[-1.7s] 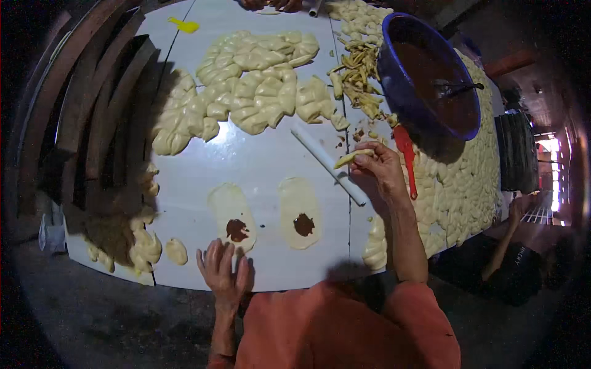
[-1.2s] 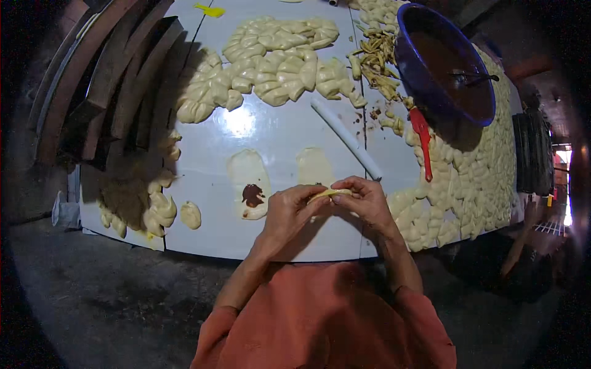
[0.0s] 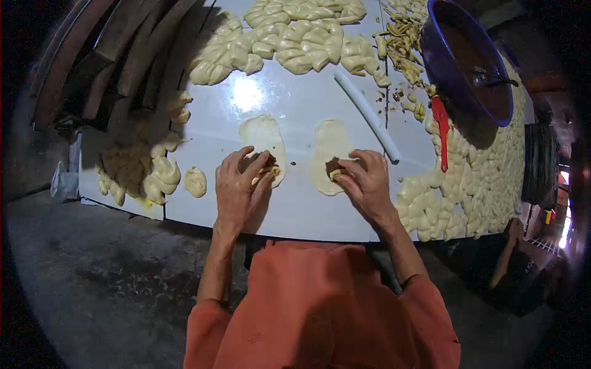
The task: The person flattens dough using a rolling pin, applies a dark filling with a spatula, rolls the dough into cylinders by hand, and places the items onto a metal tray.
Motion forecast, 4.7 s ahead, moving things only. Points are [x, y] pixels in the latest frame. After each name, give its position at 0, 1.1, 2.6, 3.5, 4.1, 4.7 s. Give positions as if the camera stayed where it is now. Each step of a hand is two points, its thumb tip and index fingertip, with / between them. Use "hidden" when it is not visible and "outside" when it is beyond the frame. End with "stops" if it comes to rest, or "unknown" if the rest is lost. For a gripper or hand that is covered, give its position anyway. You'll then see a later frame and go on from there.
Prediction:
dough piece with dark filling: [331, 155] [336, 149] [334, 144] [332, 137] [332, 135] [332, 129]
left hand: [270, 175]/[268, 158] [315, 172]/[319, 160] [320, 166]/[323, 155] [318, 161]/[321, 151] [318, 156]/[321, 146] [319, 143]/[320, 134]
right hand: [338, 179]/[342, 168] [359, 167]/[357, 156] [340, 171]/[336, 155] [345, 154]/[347, 142] [347, 153]/[345, 139] [344, 147]/[341, 128]

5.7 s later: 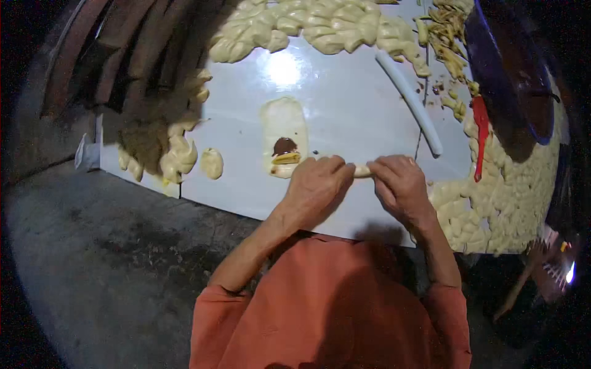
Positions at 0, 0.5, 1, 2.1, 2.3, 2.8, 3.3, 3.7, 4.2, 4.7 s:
dough piece with dark filling: [284, 137] [276, 138] [267, 128] [265, 124] [263, 121] [267, 125] [268, 115] [266, 108] [273, 99] [276, 99]
left hand: [348, 178]/[351, 166] [278, 182]/[277, 172] [279, 160]/[275, 149] [271, 157]/[272, 142] [266, 146]/[268, 133] [286, 152]/[278, 112] [270, 138]/[273, 124] [267, 129]/[270, 115] [271, 114]/[269, 99] [273, 109]/[273, 99]
right hand: [379, 176]/[373, 161] [307, 181]/[304, 169] [316, 154]/[315, 143] [301, 150]/[302, 137] [302, 141]/[303, 127] [290, 154]/[290, 110] [309, 141]/[303, 124] [307, 132]/[298, 111] [306, 115]/[297, 94] [304, 109]/[301, 99]

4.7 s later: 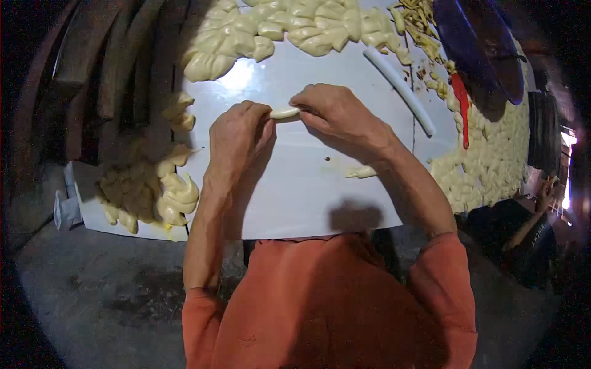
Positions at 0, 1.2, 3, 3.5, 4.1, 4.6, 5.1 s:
dough piece with dark filling: [363, 172] [329, 138] [43, 74] hidden hidden hidden hidden
dough piece with dark filling: [284, 113] [312, 144] hidden hidden hidden hidden hidden
left hand: [272, 122]/[270, 112] [281, 178]/[280, 155] unknown
right hand: [307, 117]/[300, 107] [345, 151]/[340, 126] unknown

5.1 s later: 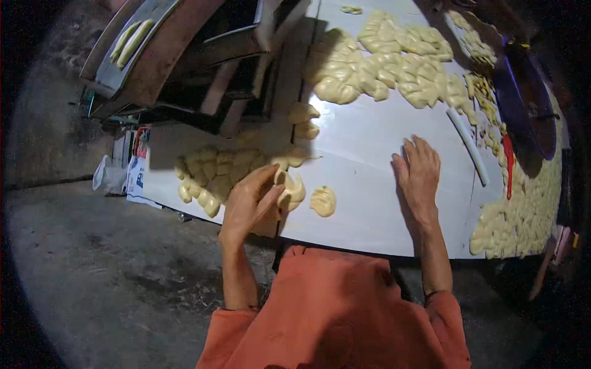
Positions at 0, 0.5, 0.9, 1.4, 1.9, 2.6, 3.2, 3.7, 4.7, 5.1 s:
white rolling pin: [470, 145] [470, 145] [470, 145] [470, 145] [470, 145] [470, 145] [404, 183] [392, 151] [390, 201] [386, 140]
plain dough piece: [290, 180] [297, 164] [296, 166] [387, 192] [393, 191] [391, 181] stops
left hand: [283, 187]/[275, 167] [294, 166]/[290, 156] [292, 167]/[290, 152] [306, 173]/[298, 148] [380, 205]/[385, 178] [381, 231]/[378, 193] [376, 216]/[365, 179] [378, 117]/[363, 88] [374, 202]/[369, 172] [375, 114]/[362, 85]
right hand: [390, 161]/[401, 143] [298, 170]/[301, 156] [301, 171]/[301, 158] [386, 191]/[381, 179] [378, 207]/[388, 171] [430, 184]/[442, 162] [422, 198]/[426, 177] [402, 120]/[417, 98] [400, 207]/[399, 186] [398, 142]/[402, 119]

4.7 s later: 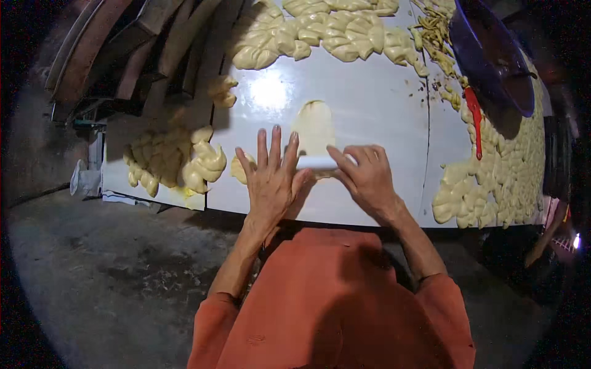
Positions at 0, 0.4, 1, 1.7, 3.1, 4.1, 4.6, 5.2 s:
white rolling pin: [319, 163] [307, 97] [399, 99] [399, 99] [399, 99] [378, 139] [370, 104] [379, 165]
plain dough piece: hidden hidden [400, 42] [410, 58] [375, 139] [379, 138] stops
left hand: [306, 168]/[293, 134] [301, 76]/[284, 49] [332, 74]/[332, 57] [389, 58]/[398, 50] [377, 187]/[377, 149] [368, 142]/[354, 111] [363, 81]/[349, 46] [371, 169]/[363, 137]
right hand: [337, 171]/[331, 147] [325, 100]/[328, 75] [399, 83]/[408, 83] [416, 67]/[417, 66] [369, 181]/[379, 138] [388, 142]/[391, 117] [381, 110]/[383, 87] [385, 181]/[387, 153]

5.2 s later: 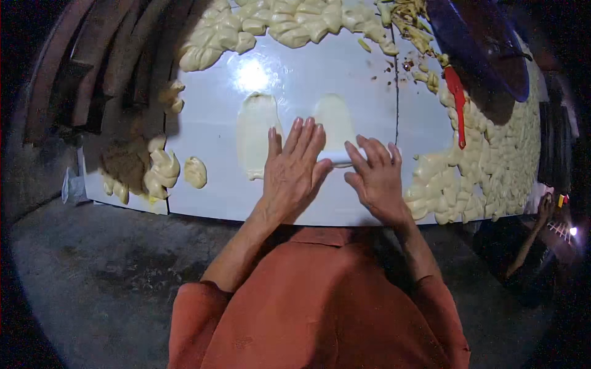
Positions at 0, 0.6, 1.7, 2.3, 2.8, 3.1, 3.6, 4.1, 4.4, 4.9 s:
white rolling pin: [336, 158] [331, 128] [388, 80] stops
red spatula: [458, 101] [458, 101] [458, 101] [458, 101] [461, 103] [465, 95] [468, 51] [479, 63] [493, 64] [372, 134]
left hand: [329, 162]/[318, 127] [321, 127]/[304, 96] [269, 129]/[250, 94] [331, 211]/[331, 164] [347, 208]/[342, 165] [337, 204]/[323, 167] [331, 202]/[311, 171] [331, 204]/[311, 175] [330, 199]/[314, 173] [339, 198]/[324, 167]
right hand: [348, 174]/[348, 143] [342, 126]/[350, 96] [261, 139]/[265, 96] [332, 193]/[351, 154] [456, 116]/[467, 110] [467, 117]/[470, 113] [481, 60]/[479, 56] [483, 65]/[480, 68] [494, 61]/[491, 70] [397, 137]/[395, 128]

